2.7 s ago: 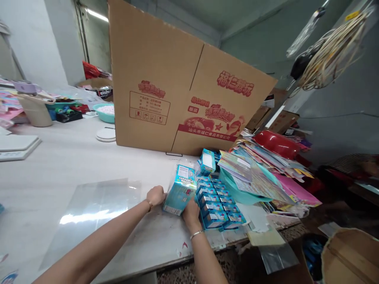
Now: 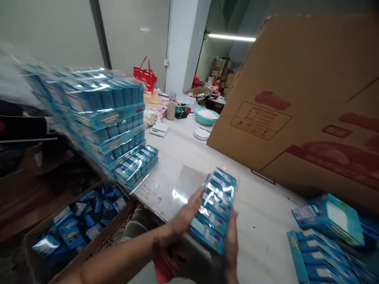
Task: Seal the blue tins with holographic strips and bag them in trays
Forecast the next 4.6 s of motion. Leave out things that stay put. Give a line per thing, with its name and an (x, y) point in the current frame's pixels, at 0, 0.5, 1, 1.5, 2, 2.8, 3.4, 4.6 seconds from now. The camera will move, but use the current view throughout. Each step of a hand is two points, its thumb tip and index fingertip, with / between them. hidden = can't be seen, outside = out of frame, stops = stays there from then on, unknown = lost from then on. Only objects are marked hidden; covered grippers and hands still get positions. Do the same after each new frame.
tray of blue tins in clear bag: (214, 208) (171, 175) (142, 152) stops
tray of blue tins: (323, 260) (323, 260) (323, 260) (329, 277) (322, 274) (286, 273) stops
clear plastic bag: (187, 192) (187, 192) (187, 192) (187, 192) (200, 195) (199, 201) (202, 206) outside
left hand: (200, 203)/(207, 190) (92, 160)/(104, 148) (183, 213)/(182, 198) (239, 223)/(234, 203) (189, 219)/(191, 213) (194, 203)/(192, 204) (202, 188)/(201, 182) (283, 243)/(265, 235)

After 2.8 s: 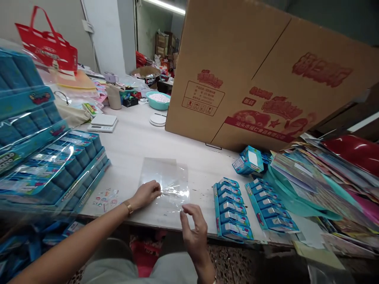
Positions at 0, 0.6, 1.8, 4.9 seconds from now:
tray of blue tins: (232, 209) (232, 209) (232, 209) (228, 171)
clear plastic bag: (166, 188) (167, 192) (230, 256) (237, 154)
left hand: (161, 192)/(159, 194) (163, 176)/(162, 170) (227, 194)/(216, 194) (224, 164)/(222, 165)
right hand: (185, 214)/(183, 208) (178, 188)/(175, 189) outside/(265, 275) (244, 165)/(242, 164)

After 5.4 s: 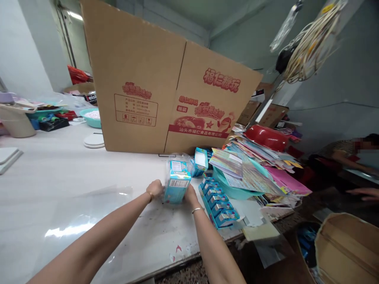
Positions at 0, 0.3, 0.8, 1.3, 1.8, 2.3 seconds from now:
tray of blue tins: (177, 181) (176, 194) (174, 228) (174, 236) stops
clear plastic bag: (179, 170) (177, 188) (173, 240) (174, 247) (175, 246) (174, 249)

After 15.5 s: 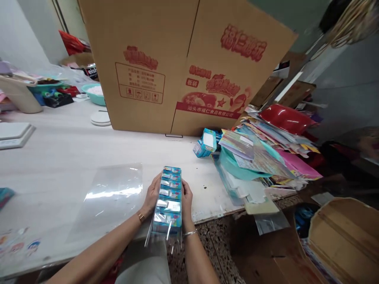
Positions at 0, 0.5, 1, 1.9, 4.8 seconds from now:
tray of blue tins: (169, 199) (169, 202) (170, 206) (170, 207) outside
clear plastic bag: (166, 210) (168, 213) (169, 214) (168, 214) outside
left hand: (163, 178)/(165, 173) (168, 168)/(168, 172) stops
right hand: (180, 184)/(178, 180) (184, 172)/(181, 175) (185, 169)/(183, 174) (194, 189)/(185, 187) unknown

